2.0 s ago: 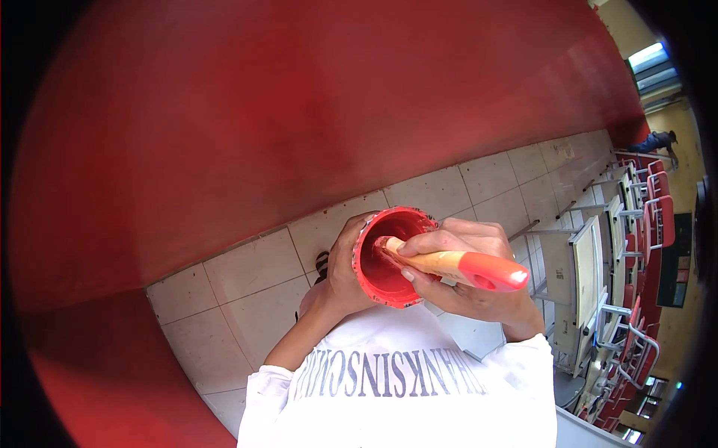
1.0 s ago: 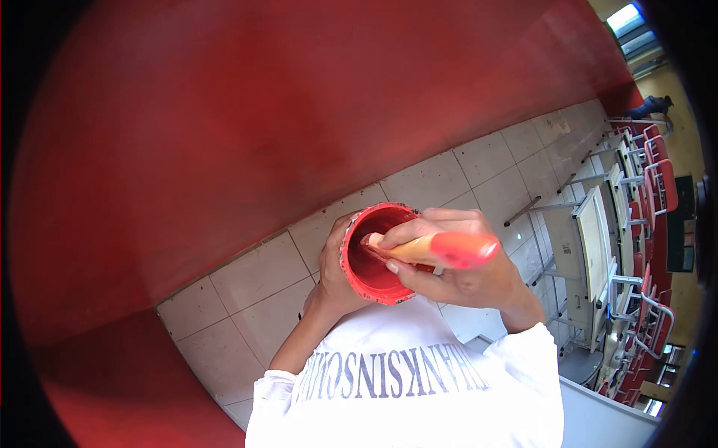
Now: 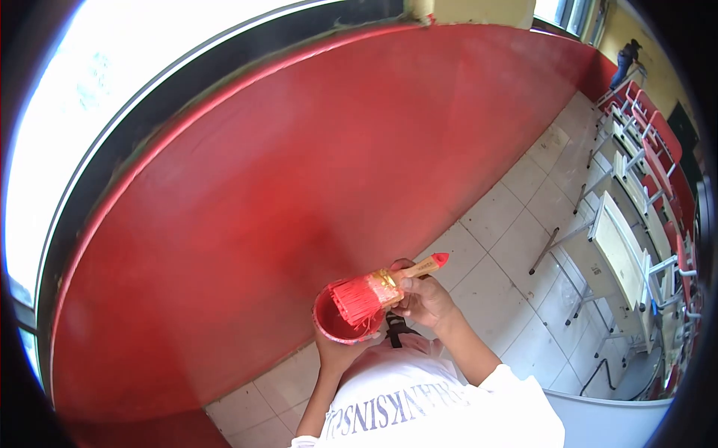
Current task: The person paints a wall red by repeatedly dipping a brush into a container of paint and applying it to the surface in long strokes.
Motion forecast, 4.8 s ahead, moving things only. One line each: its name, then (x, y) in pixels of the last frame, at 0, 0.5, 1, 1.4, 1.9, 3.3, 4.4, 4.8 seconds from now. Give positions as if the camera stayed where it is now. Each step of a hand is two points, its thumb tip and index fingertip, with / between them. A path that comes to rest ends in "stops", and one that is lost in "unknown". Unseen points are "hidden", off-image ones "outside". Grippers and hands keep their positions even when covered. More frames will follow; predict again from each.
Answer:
red paint container: (347, 314) (370, 267) (354, 275) (349, 276) (354, 268) (368, 266) (373, 242) (369, 238)
wooden-handled paintbrush: (386, 287) (465, 170) (480, 98) (474, 92) (477, 88) (461, 151) (444, 193) (446, 203)
left hand: (380, 334)/(336, 294) (400, 287)/(362, 255) (388, 289)/(355, 265) (379, 288)/(347, 269) (382, 284)/(350, 257) (397, 280)/(366, 253) (406, 269)/(374, 233) (402, 263)/(367, 226)
right hand: (403, 282)/(393, 265) (484, 175)/(474, 161) (482, 113)/(493, 103) (477, 104)/(484, 96) (479, 100)/(488, 92) (461, 154)/(463, 147) (443, 194)/(443, 192) (444, 202)/(446, 199)

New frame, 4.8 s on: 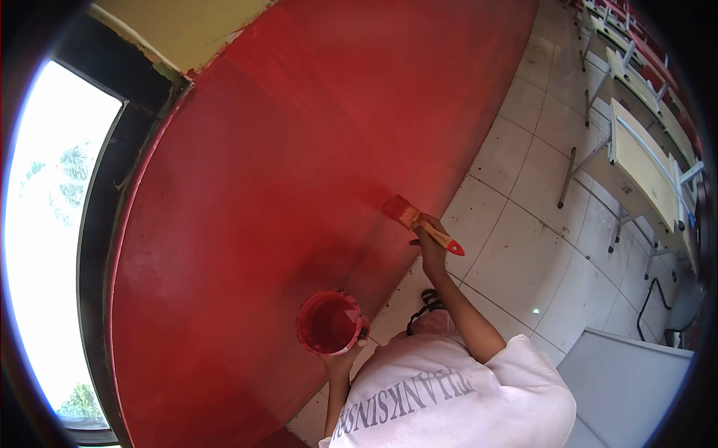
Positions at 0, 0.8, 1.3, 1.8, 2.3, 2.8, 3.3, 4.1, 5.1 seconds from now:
red paint container: (330, 323) (335, 350) (341, 348) (340, 347) (335, 357) (336, 354) (336, 349) (342, 352) (331, 332)
wooden-handled paintbrush: (420, 223) (416, 215) (417, 208) (407, 183) (432, 185) (405, 167) (378, 161) (404, 195) (418, 211)
left hand: (370, 337)/(326, 308) (373, 361)/(325, 337) (376, 358)/(334, 331) (374, 357)/(334, 331) (372, 364)/(333, 338) (363, 353)/(330, 338) (367, 353)/(329, 336) (377, 359)/(338, 338) (375, 346)/(328, 315)
right hand: (416, 225)/(419, 215) (404, 215)/(409, 202) (394, 208)/(403, 187) (378, 186)/(389, 154) (434, 188)/(445, 154) (408, 179)/(418, 148) (380, 170)/(389, 147) (400, 200)/(407, 182) (415, 212)/(418, 205)

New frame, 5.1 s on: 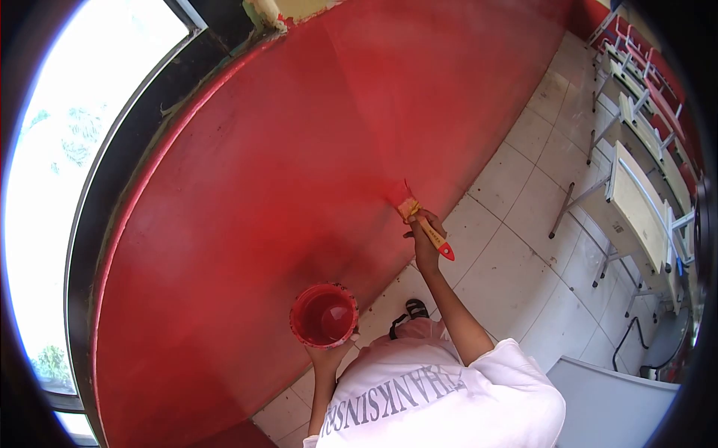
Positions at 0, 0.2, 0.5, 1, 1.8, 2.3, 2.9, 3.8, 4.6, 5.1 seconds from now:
red paint container: (324, 316) (317, 318) (325, 325) (314, 326) (329, 317) (332, 317) (334, 323) (333, 323) (344, 326) (346, 330)
wooden-handled paintbrush: (417, 217) (426, 228) (450, 170) (430, 81) (429, 158) (426, 219) (436, 134) (415, 178) (446, 234) (440, 106)
left hand: (364, 333)/(323, 300) (352, 335)/(315, 300) (360, 342)/(320, 307) (350, 337)/(314, 305) (358, 331)/(323, 303) (366, 331)/(326, 301) (364, 337)/(328, 308) (365, 336)/(325, 310) (372, 343)/(337, 314) (377, 345)/(341, 318)
right hand: (415, 218)/(418, 212) (424, 226)/(426, 221) (453, 177)/(455, 166) (436, 87)/(446, 69) (427, 159)/(430, 149) (422, 219)/(424, 212) (443, 147)/(451, 128) (411, 182)/(417, 172) (446, 233)/(446, 227) (446, 112)/(448, 98)

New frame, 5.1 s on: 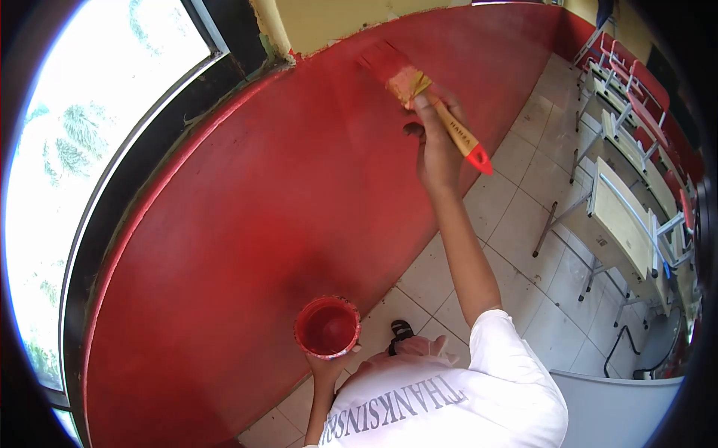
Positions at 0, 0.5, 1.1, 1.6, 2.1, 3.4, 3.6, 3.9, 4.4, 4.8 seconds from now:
red paint container: (328, 327) (338, 324) (329, 352) (312, 403) (302, 422) (301, 390) (298, 374) (288, 353) (278, 349) (276, 346)
wooden-handled paintbrush: (420, 96) (417, 227) (414, 275) (291, 420) (280, 433) (326, 369) (333, 325) (376, 202) (351, 136) (345, 131)
left hand: (359, 343)/(322, 314) (368, 339)/(333, 312) (361, 369)/(320, 334) (338, 420)/(289, 386) (327, 434)/(280, 405) (331, 403)/(285, 375) (328, 386)/(283, 362) (320, 365)/(277, 341) (310, 352)/(261, 335) (309, 348)/(260, 331)
right hand: (424, 99)/(426, 91) (417, 229)/(419, 222) (423, 284)/(425, 262) (292, 425)/(283, 420) (281, 436)/(272, 432) (338, 361)/(329, 348) (351, 319)/(341, 305) (397, 211)/(396, 190) (352, 157)/(374, 135) (347, 152)/(367, 131)

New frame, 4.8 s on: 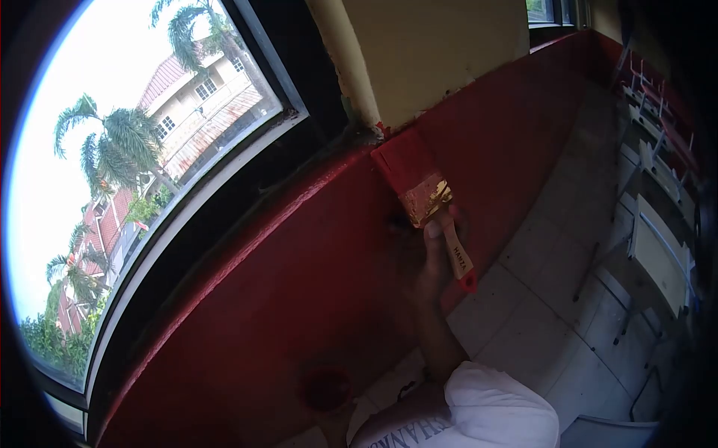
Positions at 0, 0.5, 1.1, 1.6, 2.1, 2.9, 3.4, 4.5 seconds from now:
red paint container: (325, 391) (328, 387) (332, 390) (334, 392) (336, 387) (346, 389) (347, 396) (348, 384)
wooden-handled paintbrush: (427, 202) (427, 203) (432, 225) (437, 260) (437, 281) (452, 310) (449, 292) (471, 207)
left hand: (359, 395)/(311, 375) (358, 396)/(312, 375) (359, 401)/(315, 379) (365, 405)/(331, 380) (369, 400)/(335, 377) (375, 401)/(342, 377) (376, 407)/(342, 380) (373, 398)/(339, 374)
right hand: (430, 225)/(447, 202) (426, 224)/(446, 201) (428, 241)/(442, 220) (435, 267)/(443, 252) (434, 285)/(439, 274) (446, 311)/(451, 302) (436, 289)/(442, 276) (450, 199)/(464, 169)

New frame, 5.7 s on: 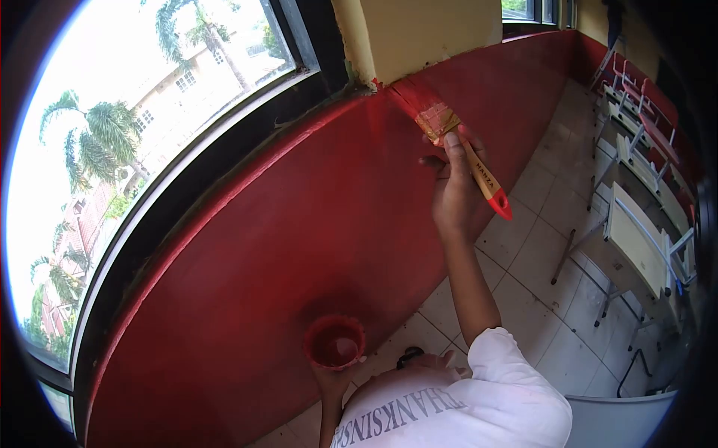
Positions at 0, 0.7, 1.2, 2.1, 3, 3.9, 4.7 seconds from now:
red paint container: (335, 343) (335, 342) (340, 339) (334, 345) (340, 342) (331, 302) (332, 337)
wooden-handled paintbrush: (447, 134) (430, 201) (430, 255) (434, 144) (425, 190) (428, 213) (445, 123)
left hand: (366, 356)/(326, 326) (363, 357)/(326, 327) (366, 359)/(329, 329) (365, 360)/(327, 331) (370, 361)/(330, 328) (363, 325)/(318, 288) (363, 352)/(321, 318)
right hand: (452, 136)/(458, 125) (430, 204)/(432, 192) (430, 257)/(431, 249) (441, 150)/(447, 134) (424, 191)/(428, 181) (424, 211)/(426, 207) (454, 118)/(460, 106)

